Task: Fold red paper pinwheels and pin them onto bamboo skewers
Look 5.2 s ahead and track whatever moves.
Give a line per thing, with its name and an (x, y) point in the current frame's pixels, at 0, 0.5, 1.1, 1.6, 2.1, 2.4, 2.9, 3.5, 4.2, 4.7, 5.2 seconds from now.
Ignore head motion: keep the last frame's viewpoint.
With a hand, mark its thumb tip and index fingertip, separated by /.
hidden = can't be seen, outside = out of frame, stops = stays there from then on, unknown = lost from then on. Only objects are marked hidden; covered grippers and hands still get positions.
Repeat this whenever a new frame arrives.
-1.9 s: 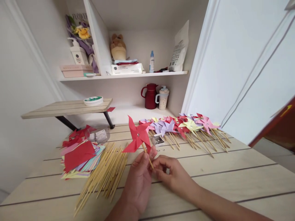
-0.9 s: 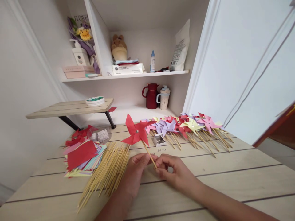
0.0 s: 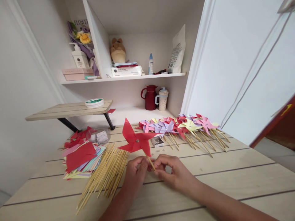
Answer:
red paper pinwheel on a skewer: (137, 141) (155, 115) (200, 100) (176, 112) (177, 109) (177, 107) (171, 113) (170, 115) (159, 122) (156, 115) (154, 126)
small box of metal pins: (158, 141) (158, 141) (158, 141) (158, 141) (158, 141) (158, 141) (158, 140) (151, 140) (140, 143) stops
left hand: (150, 158)/(156, 164) (120, 144)/(129, 148) (141, 147)/(142, 155) (144, 149)/(144, 156) (138, 149)/(140, 142) (152, 149)/(155, 142) (158, 146)/(159, 139) (149, 143)/(149, 144) (132, 149)/(135, 144) (149, 174)/(157, 171) (149, 175)/(156, 171)
right hand: (154, 172)/(157, 175) (161, 152)/(163, 155) (198, 129)/(197, 133) (188, 138)/(189, 142) (186, 136)/(186, 139) (185, 136)/(184, 139) (182, 141)/(183, 144) (180, 142)/(181, 144) (172, 149)/(174, 151) (168, 141)/(170, 144) (167, 148)/(168, 150)

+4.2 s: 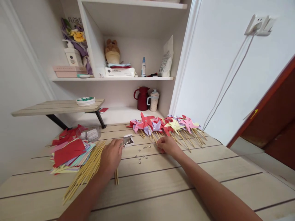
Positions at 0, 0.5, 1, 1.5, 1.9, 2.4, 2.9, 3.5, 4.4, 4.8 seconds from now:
red paper pinwheel on a skewer: (146, 122) (145, 115) (143, 124) (141, 125) stops
left hand: (121, 146)/(124, 141) (133, 167)/(141, 164) (133, 167)/(141, 164) (133, 165)/(140, 164) (131, 162)/(136, 159) (130, 161)/(136, 159) (128, 158)/(133, 156) (120, 152)/(125, 149) (113, 150)/(115, 145) (111, 152)/(115, 146)
right hand: (157, 146)/(158, 148) (154, 139)/(155, 141) (154, 145)/(154, 147) (152, 142)/(153, 142) (156, 143)/(153, 144) (157, 147)/(154, 150) (146, 146)/(142, 145) (133, 162)/(135, 148) (132, 172)/(129, 157) (131, 174)/(128, 158)

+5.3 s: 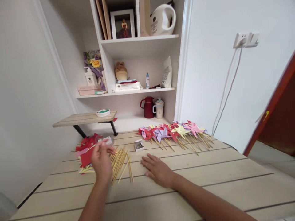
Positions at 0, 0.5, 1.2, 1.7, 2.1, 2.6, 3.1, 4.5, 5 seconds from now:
left hand: (104, 142)/(106, 140) (49, 196)/(44, 193) (80, 171)/(77, 159) (79, 171)/(86, 164) (79, 170)/(85, 164) (82, 169)/(86, 163) (75, 163)/(78, 160) (61, 159)/(70, 157) (81, 171)/(84, 163)
right hand: (145, 174)/(140, 162) (146, 172)/(141, 158) (151, 155)/(150, 150) (151, 157)/(150, 153) (151, 158)/(149, 155) (151, 158)/(149, 156) (155, 152)/(153, 148) (158, 150)/(156, 145) (155, 157)/(153, 154)

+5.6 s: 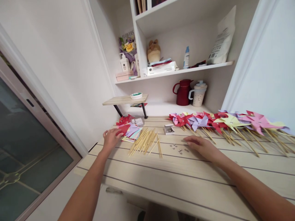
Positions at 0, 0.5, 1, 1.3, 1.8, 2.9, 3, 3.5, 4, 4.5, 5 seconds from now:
red paper square: (124, 130) (124, 129) (132, 131) (133, 131) (133, 129) (196, 121) (191, 122) (178, 126) (188, 126) (186, 131) (183, 135)
left hand: (121, 133)/(123, 131) (121, 131)/(124, 131) (122, 126)/(125, 127) (126, 132)/(128, 127) (134, 136)/(135, 133) (194, 141)/(202, 139) (193, 140)/(201, 138) (187, 140)/(191, 139) (179, 132)/(176, 122) (172, 126)/(180, 126) (180, 131)/(181, 130)
right hand: (188, 143)/(184, 142) (187, 144)/(184, 144) (188, 143)/(185, 143) (188, 142)/(185, 143) (187, 144)/(185, 145) (188, 138)/(184, 135) (191, 137)/(187, 133) (191, 134)/(189, 128) (198, 129)/(199, 126) (196, 130)/(198, 125) (193, 134)/(192, 126)

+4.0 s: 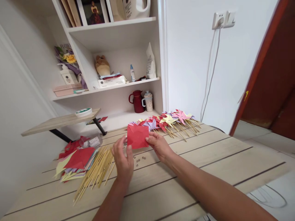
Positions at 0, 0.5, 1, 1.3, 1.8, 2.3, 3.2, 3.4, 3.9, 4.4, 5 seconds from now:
red paper square: (138, 136) (138, 142) (137, 147) (129, 143) (129, 143) (131, 142) (136, 141) (135, 141) (131, 142) (137, 146) (142, 136)
left hand: (130, 146)/(125, 136) (123, 142)/(133, 138) (132, 144)/(135, 141) (128, 142)/(129, 141) (126, 142)/(128, 140) (128, 142)/(132, 138) (135, 144)/(137, 141) (137, 146)/(137, 141) (132, 145)/(130, 139) (136, 148)/(130, 134) (128, 141)/(121, 134)
right hand: (145, 138)/(147, 134) (143, 140)/(146, 133) (143, 144)/(142, 135) (143, 141)/(143, 130) (141, 154)/(129, 147) (139, 148)/(136, 149) (139, 145)/(141, 148) (139, 145)/(142, 148) (139, 144)/(141, 139) (142, 146)/(138, 135) (144, 140)/(143, 139)

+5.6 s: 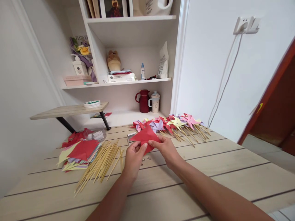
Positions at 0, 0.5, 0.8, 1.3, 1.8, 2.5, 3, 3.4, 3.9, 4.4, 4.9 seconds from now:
red paper square: (146, 137) (145, 139) (144, 139) (131, 136) (139, 138) (140, 136) (140, 137) (140, 138) (144, 141) (152, 144) (151, 141)
left hand: (149, 144)/(148, 142) (146, 143)/(145, 146) (146, 143)/(145, 148) (131, 138)/(131, 138) (139, 140)/(139, 140) (142, 141)/(142, 142) (141, 141)/(143, 144) (143, 142)/(142, 144) (142, 145)/(144, 145) (148, 147)/(153, 146) (143, 139)/(142, 138)
right hand: (148, 141)/(148, 141) (148, 140)/(147, 143) (148, 140)/(148, 144) (151, 143)/(148, 131) (148, 150)/(140, 146) (146, 144)/(146, 149) (145, 145)/(144, 149) (145, 145)/(146, 149) (151, 141)/(155, 123) (151, 143)/(149, 146) (148, 143)/(148, 139)

